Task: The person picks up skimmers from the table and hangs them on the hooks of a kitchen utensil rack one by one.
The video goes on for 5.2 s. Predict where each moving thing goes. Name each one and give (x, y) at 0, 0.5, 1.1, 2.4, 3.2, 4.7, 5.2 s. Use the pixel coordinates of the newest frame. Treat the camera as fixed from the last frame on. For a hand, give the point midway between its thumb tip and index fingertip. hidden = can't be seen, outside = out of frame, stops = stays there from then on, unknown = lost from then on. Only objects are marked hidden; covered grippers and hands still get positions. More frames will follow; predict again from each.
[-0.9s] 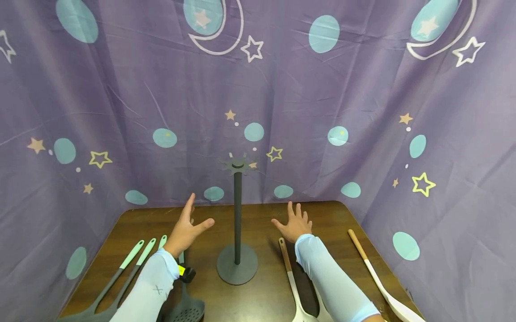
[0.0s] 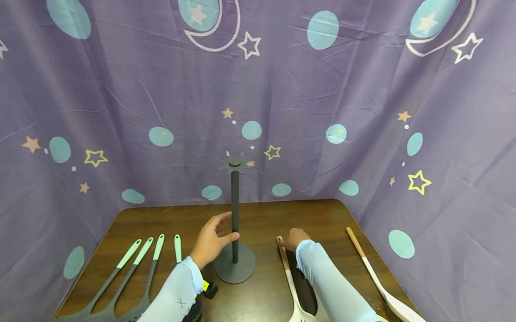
white skimmer with wooden handle: (292, 286) (292, 286) (292, 285) (278, 262) (271, 228) (257, 187) (252, 188)
right hand: (290, 245) (289, 253) (289, 254) (273, 220) (271, 193) (261, 157) (257, 160)

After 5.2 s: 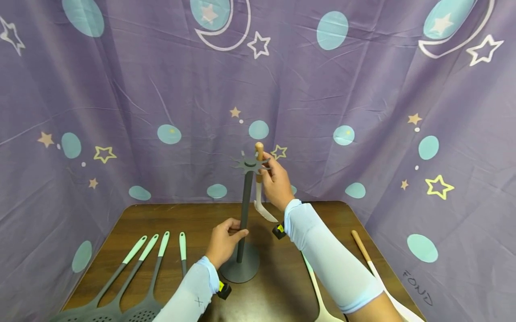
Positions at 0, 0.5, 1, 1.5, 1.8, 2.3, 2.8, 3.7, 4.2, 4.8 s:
white skimmer with wooden handle: (259, 188) (257, 187) (256, 191) (252, 195) stops
right hand: (264, 160) (262, 163) (261, 170) (259, 172) (261, 174) (279, 181) (300, 199) (308, 223) (305, 245) (308, 254)

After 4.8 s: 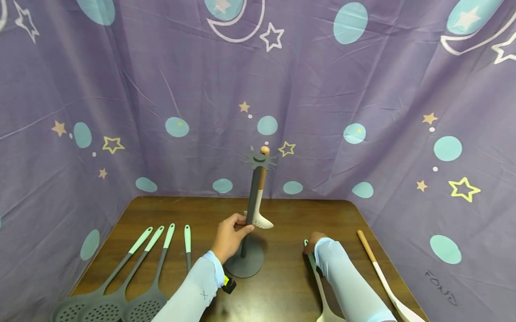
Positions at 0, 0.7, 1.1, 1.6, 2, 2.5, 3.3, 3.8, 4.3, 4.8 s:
white skimmer with mint handle: (319, 284) (316, 277) (308, 257) (295, 223) (289, 211) (284, 198) (277, 191) (276, 192) stops
right hand: (314, 254) (307, 244) (300, 218) (291, 189) (290, 177) (288, 169) (286, 162) (283, 163) (280, 163) (276, 168)

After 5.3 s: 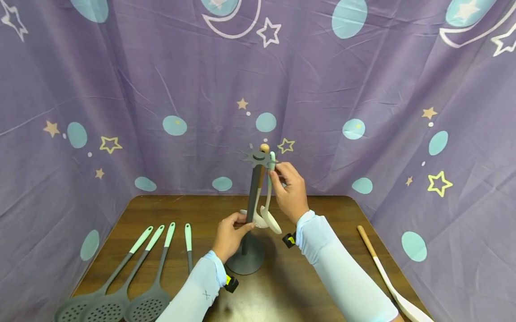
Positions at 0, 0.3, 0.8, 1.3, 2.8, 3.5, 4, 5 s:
white skimmer with mint handle: hidden hidden hidden hidden (345, 279) (344, 279) (345, 277) (332, 245)
right hand: (273, 169) (273, 173) (282, 185) (310, 198) (340, 244) (338, 260) (339, 257) (329, 214)

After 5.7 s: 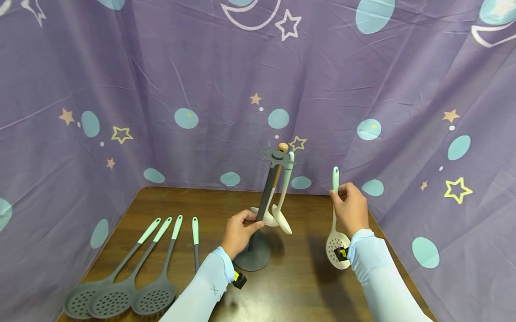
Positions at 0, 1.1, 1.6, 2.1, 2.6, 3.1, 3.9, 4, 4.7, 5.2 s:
white skimmer with mint handle: (334, 220) (304, 206) (300, 210) (289, 209) (291, 209) stops
white skimmer with wooden handle: (397, 280) (397, 280) (397, 280) (397, 280) (397, 280) (397, 280) (397, 280) (397, 280) (397, 280) (386, 259)
right hand: (340, 192) (311, 187) (300, 189) (293, 188) (296, 190) (312, 195) (376, 232) (380, 245) (390, 262) (390, 265)

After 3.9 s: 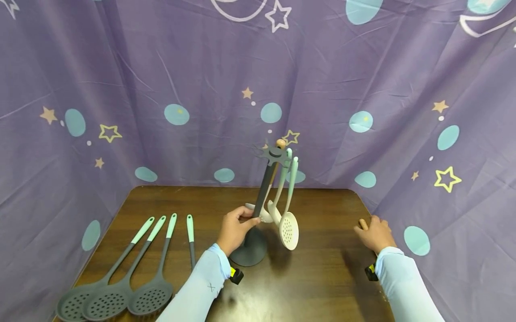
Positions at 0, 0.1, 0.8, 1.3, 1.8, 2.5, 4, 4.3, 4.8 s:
white skimmer with wooden handle: (364, 224) (364, 224) (364, 224) (379, 248) (374, 246) (342, 223) (314, 222) (308, 228) (298, 228)
right hand: (369, 223) (374, 236) (383, 252) (384, 255) (381, 244) (364, 211) (322, 212) (313, 218) (299, 217)

